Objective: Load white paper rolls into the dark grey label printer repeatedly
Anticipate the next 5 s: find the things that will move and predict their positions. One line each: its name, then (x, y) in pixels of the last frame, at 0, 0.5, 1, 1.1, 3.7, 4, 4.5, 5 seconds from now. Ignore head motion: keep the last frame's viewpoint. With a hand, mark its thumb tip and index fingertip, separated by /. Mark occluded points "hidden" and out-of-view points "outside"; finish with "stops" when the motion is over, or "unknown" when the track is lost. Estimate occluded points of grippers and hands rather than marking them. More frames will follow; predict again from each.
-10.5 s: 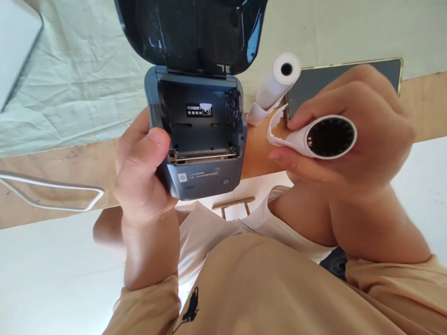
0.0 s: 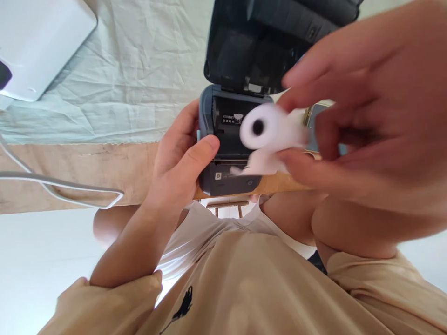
white paper roll with wide ribbed black core: hidden (299, 159) (299, 159) (299, 159) (246, 120) (238, 131) (242, 143) hidden
white paper roll with narrow core: hidden (346, 63) (313, 83) stops
left hand: (215, 128)/(224, 106) (207, 123)/(217, 114) (206, 124)/(219, 116) (207, 123)/(220, 108) (213, 129)/(219, 125) (212, 130)/(221, 129) (240, 158)/(212, 91) (238, 172)/(215, 104)

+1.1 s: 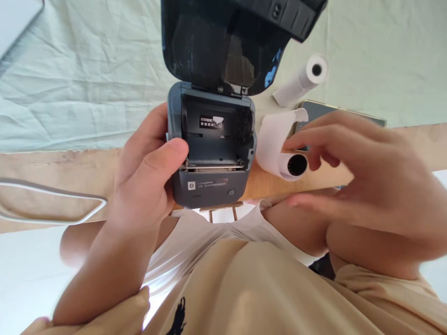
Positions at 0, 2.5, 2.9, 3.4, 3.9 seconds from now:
dark grey label printer: (212, 140) (215, 141) (212, 141) (217, 144) (220, 147)
white paper roll with wide ribbed black core: (288, 163) (229, 124) (221, 138) (222, 150) hidden
left hand: (177, 127)/(202, 108) (188, 135)/(199, 128) (188, 136)/(202, 133) (225, 168)/(190, 87) (225, 183)/(195, 104)
right hand: (286, 186)/(285, 164) (252, 121)/(208, 116) (250, 121)/(224, 130) (246, 169)/(238, 147) (286, 97)/(259, 82)

